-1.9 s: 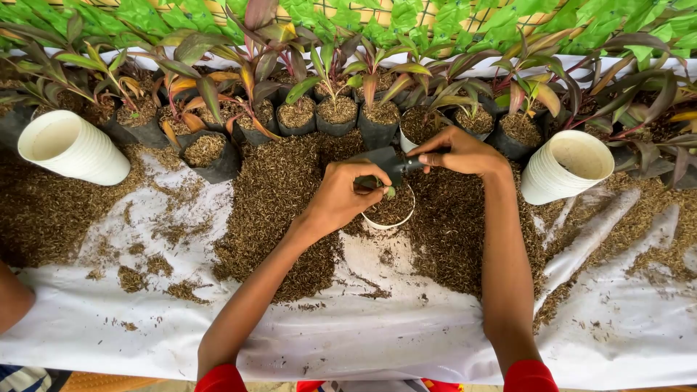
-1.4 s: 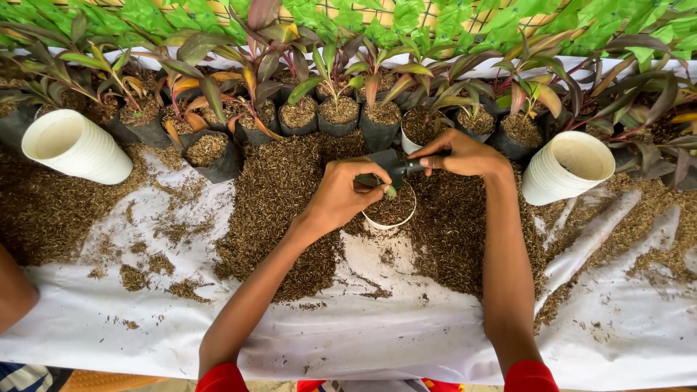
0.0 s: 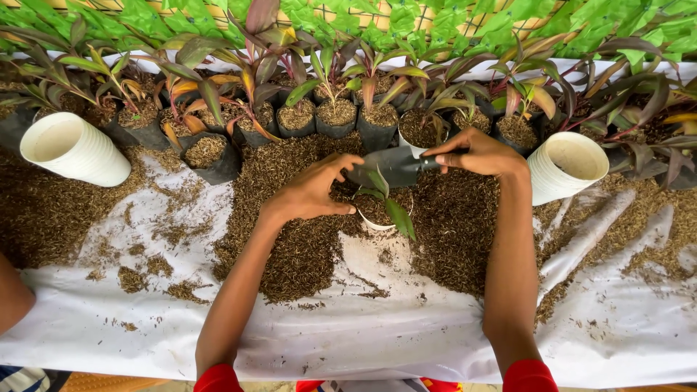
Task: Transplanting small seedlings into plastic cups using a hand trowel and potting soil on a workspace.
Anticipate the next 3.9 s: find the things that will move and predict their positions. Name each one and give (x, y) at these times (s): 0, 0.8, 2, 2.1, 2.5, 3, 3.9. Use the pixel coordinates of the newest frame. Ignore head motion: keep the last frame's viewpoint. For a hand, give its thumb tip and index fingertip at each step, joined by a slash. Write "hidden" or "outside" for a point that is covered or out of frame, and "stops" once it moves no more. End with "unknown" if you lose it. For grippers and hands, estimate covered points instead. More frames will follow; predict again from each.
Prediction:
dark hand trowel: (399, 167) (421, 174) (414, 164) (417, 172) stops
left hand: (349, 210)/(362, 157) (388, 236)/(367, 142) (368, 227)/(360, 139) (361, 224)/(362, 141) (376, 234)/(370, 164) (388, 235)/(363, 150) (382, 223)/(353, 140)
right hand: (441, 163)/(425, 155) (465, 170)/(448, 160) (461, 162)/(446, 152) stops

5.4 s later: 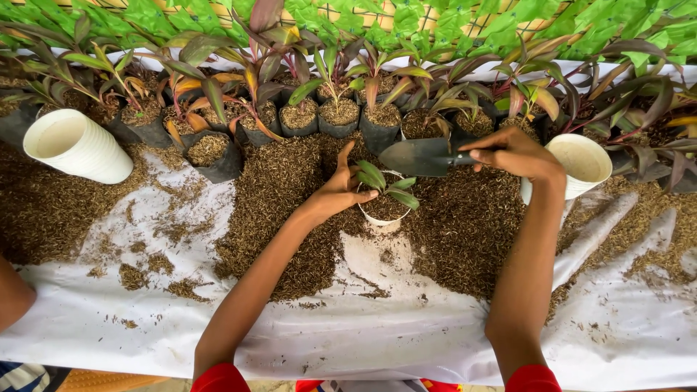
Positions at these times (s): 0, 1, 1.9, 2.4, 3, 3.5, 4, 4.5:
dark hand trowel: (428, 158) (400, 166) (404, 157) (369, 166) (388, 161) (394, 161) (401, 159) (413, 170)
left hand: (376, 200)/(351, 144) (390, 198)/(373, 142) (432, 238)/(439, 195) (418, 228)/(439, 195) (426, 234)/(437, 191) (430, 238)/(440, 195) (343, 191)/(333, 144) (377, 215)/(367, 167)
right hand: (477, 157)/(462, 147) (418, 168)/(413, 165) (454, 157)/(432, 141) (414, 165)/(393, 155) (434, 158)/(414, 150) (443, 158)/(425, 151) (451, 157)/(432, 152) (461, 166)/(442, 160)

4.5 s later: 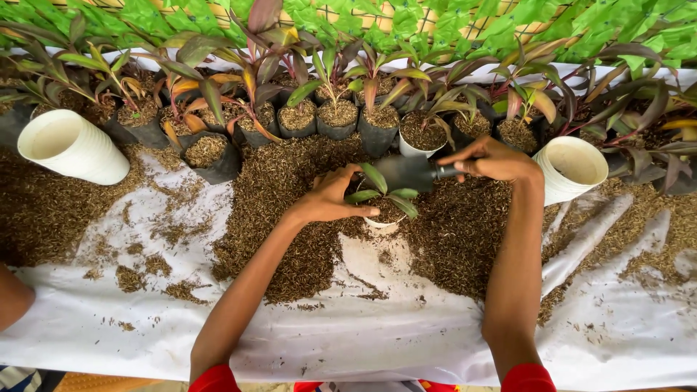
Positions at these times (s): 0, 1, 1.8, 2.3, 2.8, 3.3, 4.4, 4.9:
dark hand trowel: (412, 173) (438, 197) (434, 206) (453, 196) (432, 146) (421, 174) (388, 164) (389, 150)
black nursery bag of soil: (378, 127) (378, 127) (378, 127) (378, 127) (381, 132) (324, 124) (196, 196) (200, 194)
left hand: (376, 219)/(365, 170) (377, 208)/(372, 175) (366, 210)/(361, 163) (354, 162)/(373, 119) (383, 158)/(371, 147) (334, 149)/(303, 130) (219, 207)/(182, 199) (227, 204)/(186, 200)
right hand: (460, 169)/(440, 163) (478, 182)/(459, 179) (476, 188)/(458, 185) (493, 182)/(474, 174) (469, 158)/(454, 131) (445, 214)/(448, 186) (416, 198)/(400, 165) (411, 177)/(405, 159)

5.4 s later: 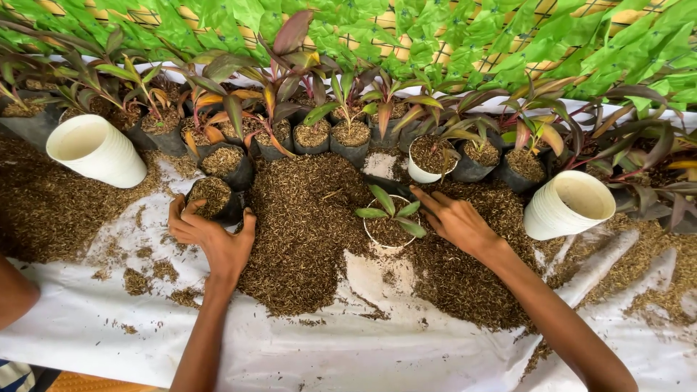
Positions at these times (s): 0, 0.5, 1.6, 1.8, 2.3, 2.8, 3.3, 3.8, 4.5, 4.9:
dark hand trowel: (396, 188) (408, 179) (432, 211) (444, 210) (452, 203) (443, 202) (425, 218) (446, 219) stops
white cup with green seedling: (391, 225) (391, 225) (389, 165) (395, 164) (396, 162) (389, 163) (393, 156) stops
white plastic cup: (580, 198) (580, 198) (580, 198) (580, 198) (580, 198) (580, 198) (580, 198) (561, 195) (609, 178) (500, 198)
left hand: (242, 212)/(203, 203) (314, 234)/(292, 208) (396, 180)/(376, 140) (401, 177)/(379, 140) (399, 175)/(378, 130) (403, 194)/(367, 160) (406, 185)/(366, 145) (454, 211)/(447, 180) (561, 250)/(572, 205) (513, 238)/(497, 160)
right hand: (429, 216)/(414, 191) (435, 221)/(425, 183) (442, 245)/(442, 222) (457, 246)/(457, 220) (462, 241)/(463, 214) (455, 240)/(456, 217) (422, 265)/(426, 233) (527, 192)/(578, 148) (597, 178)/(649, 140) (509, 212)/(527, 137)

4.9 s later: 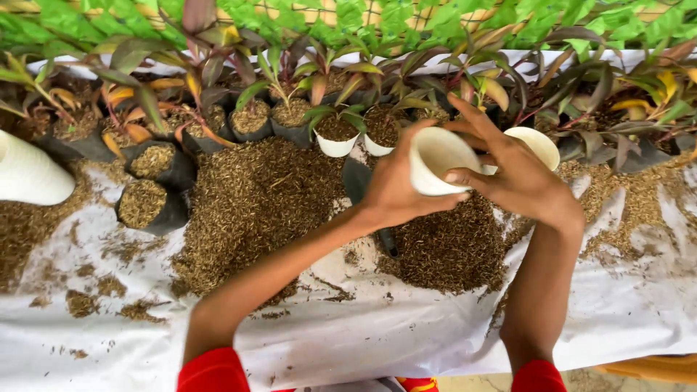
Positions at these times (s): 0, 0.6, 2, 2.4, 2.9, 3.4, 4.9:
dark hand trowel: (365, 196) (360, 193) (334, 181) (334, 174) (330, 165) (378, 161) (343, 186)
white plastic cup: (442, 162) (329, 236) (358, 212) stops
left hand: (457, 201)/(430, 124) (345, 264)/(316, 204) (372, 241)/(355, 195) (370, 238)/(358, 196) (369, 237)/(349, 187) (364, 234)/(341, 182) (357, 239)/(341, 179)
right hand: (445, 177)/(450, 95) (385, 235)/(380, 204) (344, 179)/(354, 178) (344, 176)/(352, 174) (366, 171)/(371, 167) (416, 170)/(420, 164) (337, 191)/(342, 168)

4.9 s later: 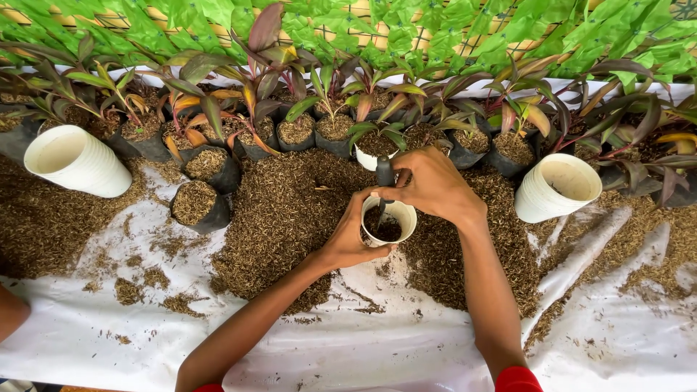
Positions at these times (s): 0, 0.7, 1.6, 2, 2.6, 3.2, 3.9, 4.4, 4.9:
dark hand trowel: (383, 194) (381, 187) (387, 192) (386, 194) (380, 193) (380, 187) (384, 179) (383, 193) (391, 182)
right hand: (376, 199)/(381, 177) (374, 184)/(385, 173) (383, 188)/(395, 176) (383, 194)/(393, 178) (372, 190)/(386, 190) (371, 182)/(387, 185) (375, 167)/(389, 169) (376, 190)/(390, 193) (388, 168)/(393, 164)

